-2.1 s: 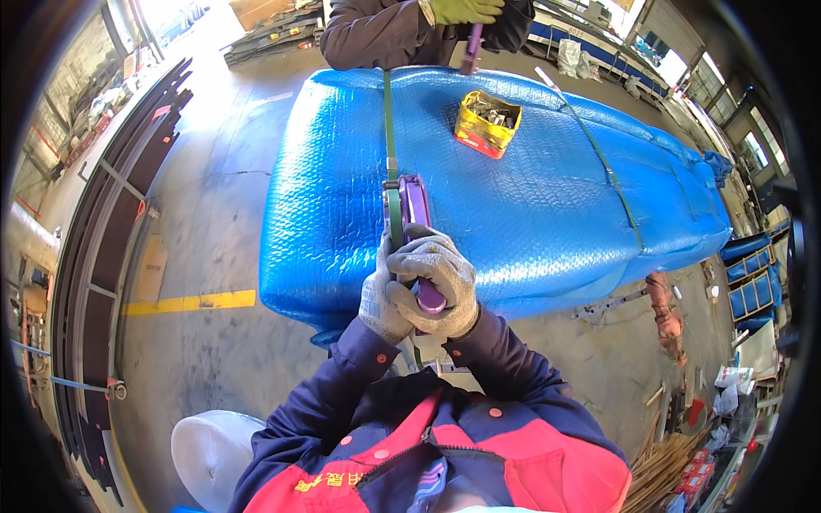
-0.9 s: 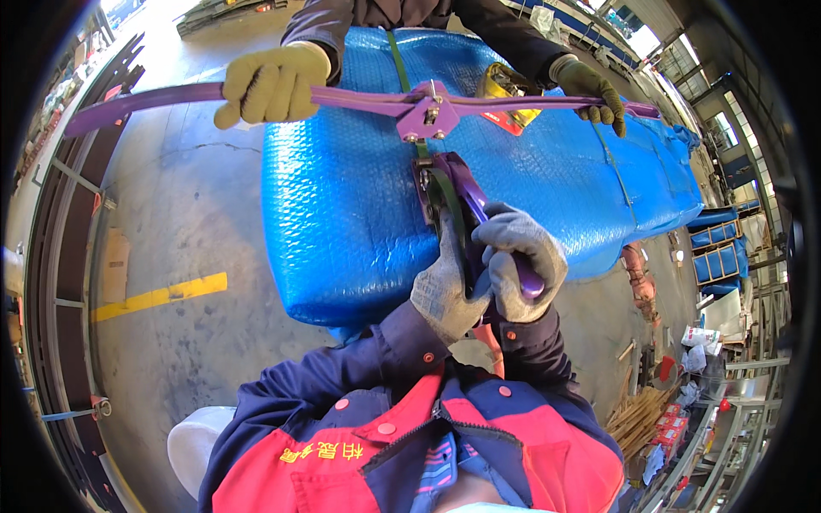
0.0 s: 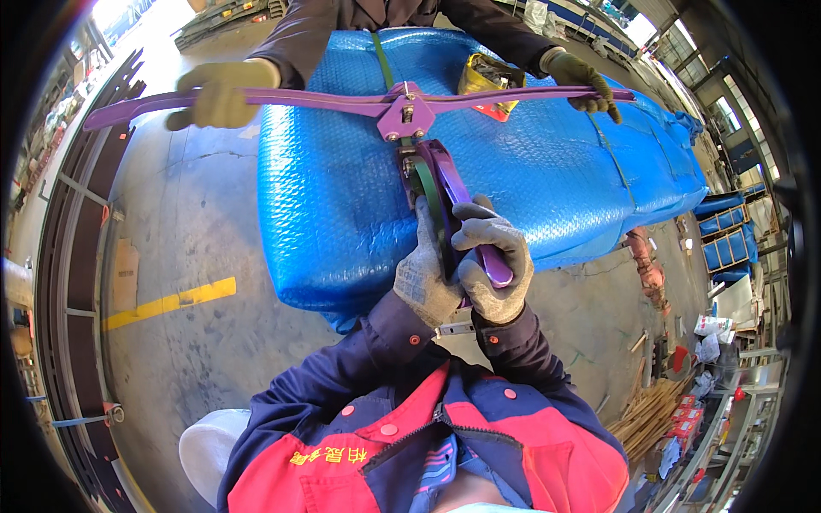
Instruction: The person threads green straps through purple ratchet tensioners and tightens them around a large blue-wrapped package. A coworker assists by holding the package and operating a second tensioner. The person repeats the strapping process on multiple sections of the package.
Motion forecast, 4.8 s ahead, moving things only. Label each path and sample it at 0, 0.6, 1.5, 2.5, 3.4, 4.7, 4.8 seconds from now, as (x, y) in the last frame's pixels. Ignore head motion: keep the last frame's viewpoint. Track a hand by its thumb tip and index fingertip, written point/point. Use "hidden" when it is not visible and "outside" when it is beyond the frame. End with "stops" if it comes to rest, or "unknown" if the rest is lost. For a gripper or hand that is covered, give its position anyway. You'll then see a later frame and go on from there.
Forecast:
left hand: (474, 268)/(425, 202) (477, 267)/(442, 200) (477, 275)/(429, 198) (478, 278)/(441, 211) (459, 271)/(431, 206) (473, 264)/(475, 264) (479, 273)/(477, 266)
right hand: (454, 276)/(474, 232) (454, 271)/(473, 233) (462, 269)/(480, 228) (468, 268)/(477, 236) (452, 245)/(463, 260) (451, 259)/(467, 243) (448, 263)/(467, 239)

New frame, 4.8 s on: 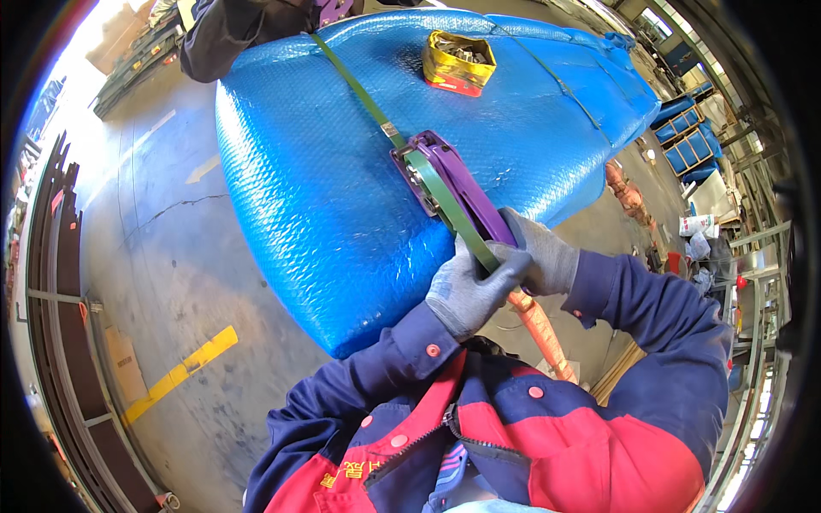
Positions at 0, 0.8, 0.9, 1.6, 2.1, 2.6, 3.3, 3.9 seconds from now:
purple ratchet strap tensioner: (454, 191) (526, 178) (532, 174) (531, 181) (535, 178) (536, 180) (575, 282) (618, 403)
loose length of green strap: (455, 215) (580, 168) (587, 174) (571, 197) (601, 168) (598, 171) (617, 319) (594, 464)
left hand: (515, 260)/(505, 251) (496, 276)/(470, 218) (470, 241)/(438, 196) (402, 196)/(381, 164) (456, 319)/(432, 311) (420, 306)/(420, 300) (497, 328)/(490, 327) (536, 368)/(521, 386)
right hand: (480, 258)/(484, 227) (556, 209)/(553, 211) (556, 207)/(544, 206) (547, 219)/(525, 199) (559, 204)/(533, 205) (558, 209)/(532, 204) (578, 319)/(557, 308) (620, 421)/(615, 405)

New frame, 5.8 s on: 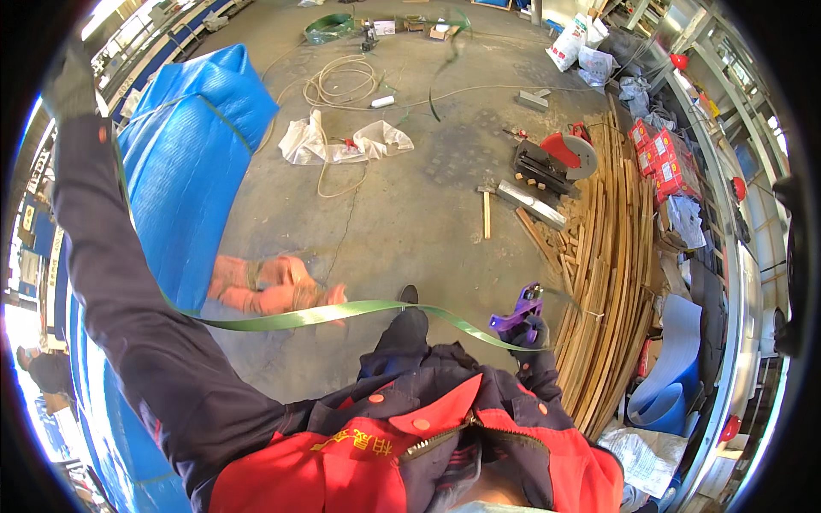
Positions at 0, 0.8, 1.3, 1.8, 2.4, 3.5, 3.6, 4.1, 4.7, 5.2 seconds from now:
purple ratchet strap tensioner: (521, 314) (532, 232) (510, 105) (489, 64) (428, 48) (387, 46) stops
loose length of green strap: (321, 314) (468, 145) (412, 14) outside (408, 16) (374, 111) stops
white printed paper sheets with photos: (441, 28) (441, 28) (441, 28) (441, 28) (441, 28) (440, 29) (437, 26) (425, 31) (419, 18) outside
black marker pen: hidden hidden hidden hidden hidden hidden hidden hidden (439, 18) outside
right hand: (532, 320)/(520, 312) (521, 171)/(520, 170) (503, 69)/(502, 66) (483, 33)/(481, 32) (428, 10)/(428, 11) (442, 24)/(444, 27) (440, 23)/(442, 26) (439, 32)/(441, 35) (441, 15)/(441, 19) outside

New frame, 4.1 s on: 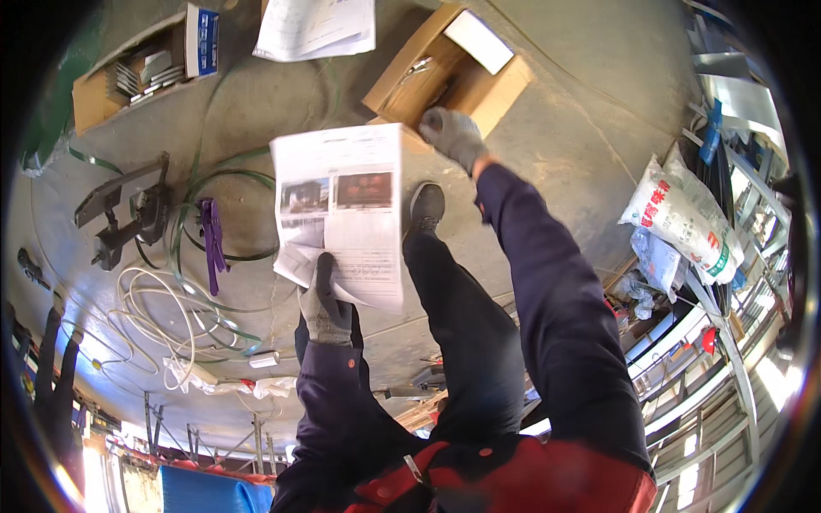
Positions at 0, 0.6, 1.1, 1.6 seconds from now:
white printed paper sheets with photos: (339, 213) (304, 273) outside hidden
left hand: (330, 255)/(320, 243) (301, 325)/(293, 283) outside unknown
right hand: (416, 129)/(424, 126) (448, 240)/(442, 208) unknown

